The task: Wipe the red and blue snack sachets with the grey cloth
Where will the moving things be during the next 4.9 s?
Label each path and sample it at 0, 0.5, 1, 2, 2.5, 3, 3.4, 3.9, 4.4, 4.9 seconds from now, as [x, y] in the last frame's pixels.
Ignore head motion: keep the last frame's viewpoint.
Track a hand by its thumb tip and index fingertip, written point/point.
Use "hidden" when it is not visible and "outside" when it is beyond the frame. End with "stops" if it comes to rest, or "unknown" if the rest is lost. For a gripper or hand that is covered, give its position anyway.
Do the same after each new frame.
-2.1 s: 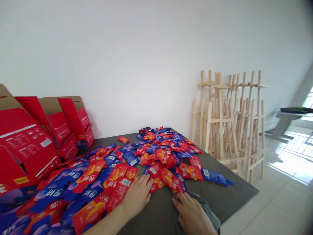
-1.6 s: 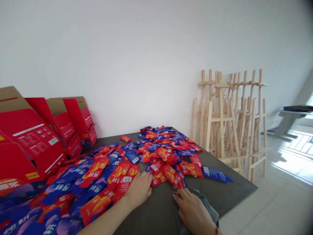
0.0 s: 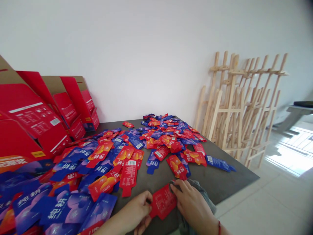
grey cloth: [201, 195] [194, 194] [207, 192] [205, 200] [197, 191] [201, 191] [204, 190] [198, 199] [202, 191] [208, 193]
red snack sachet: [163, 201] [162, 201] [165, 198] [162, 189] [152, 189] [143, 190] [134, 191] stops
blue snack sachet: [153, 163] [153, 163] [153, 163] [153, 163] [153, 163] [153, 163] [155, 163] [150, 176] [168, 200] [169, 198]
left hand: [155, 208]/[155, 205] [156, 207]/[156, 205] [157, 205]/[156, 202] [142, 204]/[150, 204] unknown
right hand: [180, 197]/[170, 186] [161, 209]/[157, 200] [182, 197]/[174, 185] [188, 190]/[176, 180] [170, 196]/[164, 185] [177, 193]/[171, 183] [181, 188]/[174, 181] [188, 185]/[177, 175] [175, 199]/[168, 189] [180, 196]/[173, 183]

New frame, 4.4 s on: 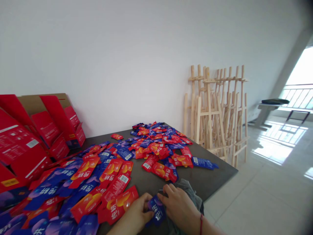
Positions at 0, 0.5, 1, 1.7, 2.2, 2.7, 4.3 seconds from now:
grey cloth: [190, 194] [195, 194] [196, 197] [193, 196] [200, 193] [201, 194] [189, 194]
blue snack sachet: [156, 209] [159, 207] [160, 207] [161, 204] [133, 189] [118, 187] [118, 187]
left hand: [156, 216]/[155, 208] [155, 217]/[156, 203] [155, 215]/[155, 203] [156, 209]/[155, 204] [118, 190]/[125, 183] [167, 181]/[169, 173] unknown
right hand: [166, 207]/[159, 198] [171, 203]/[163, 191] [175, 203]/[166, 192] [172, 221]/[166, 213] [183, 201]/[174, 191] [180, 201]/[174, 193] [162, 207]/[156, 197]

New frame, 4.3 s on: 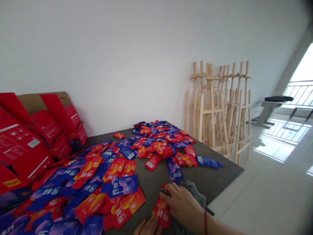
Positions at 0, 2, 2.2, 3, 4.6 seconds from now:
grey cloth: [194, 193] [202, 193] [186, 196] [199, 194] [199, 192]
right hand: [166, 207]/[160, 197] [179, 200]/[172, 184] [157, 222]/[158, 218] [182, 192]/[173, 182] [178, 195]/[171, 185]

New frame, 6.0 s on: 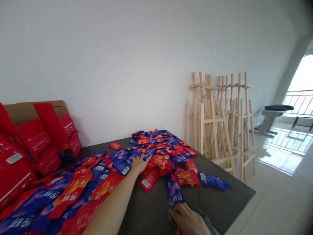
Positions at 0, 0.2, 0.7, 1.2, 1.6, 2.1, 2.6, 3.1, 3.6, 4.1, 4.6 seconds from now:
grey cloth: [200, 217] [202, 221] [205, 223] [208, 226] [205, 225] outside outside outside outside outside [200, 229]
blue snack sachet: hidden hidden hidden hidden hidden [153, 219] outside [164, 234] [163, 233] [164, 214] outside
left hand: [151, 158]/[146, 155] [154, 164]/[149, 160] [144, 179]/[147, 169] [139, 180]/[141, 181] [152, 200]/[156, 201] outside/[143, 214] outside outside outside [143, 234]/outside outside
right hand: [180, 225]/[170, 216] [181, 229]/[170, 218] [182, 230]/[170, 220] [181, 229]/[170, 221] [178, 229]/[164, 205] [179, 222]/[166, 205] outside [186, 232]/[177, 217] outside/[166, 233] [192, 216]/[181, 202] outside

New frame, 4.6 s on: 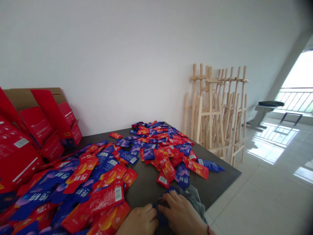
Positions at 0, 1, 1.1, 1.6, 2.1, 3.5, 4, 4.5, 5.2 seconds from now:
grey cloth: [193, 199] [203, 204] [207, 201] [205, 199] [205, 198] [199, 207] [191, 203] [203, 202] [197, 204]
blue snack sachet: [162, 209] [166, 206] [167, 206] [120, 194] [129, 203] stops
red snack sachet: [167, 168] [167, 168] [167, 168] [167, 168] [167, 169] hidden hidden hidden [160, 211]
left hand: [156, 224]/[154, 227] [156, 225]/[157, 227] [154, 224]/[157, 227] [106, 179]/[108, 181] [158, 163]/[168, 157] unknown
right hand: [164, 216]/[159, 211] [183, 216]/[172, 202] [190, 209]/[178, 196] [185, 207]/[177, 194] [185, 206]/[177, 194] [183, 201]/[172, 190] [159, 220]/[156, 216] [188, 200]/[177, 189] [170, 216]/[160, 206]

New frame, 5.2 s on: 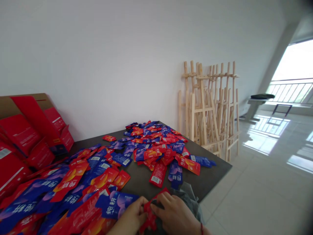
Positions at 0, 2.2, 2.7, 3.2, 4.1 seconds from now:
grey cloth: [189, 201] hidden hidden hidden [197, 197]
left hand: [154, 212]/[152, 211] [126, 145]/[118, 142] [135, 143]/[130, 143] [152, 148]/[147, 147] [147, 178]/[143, 164]

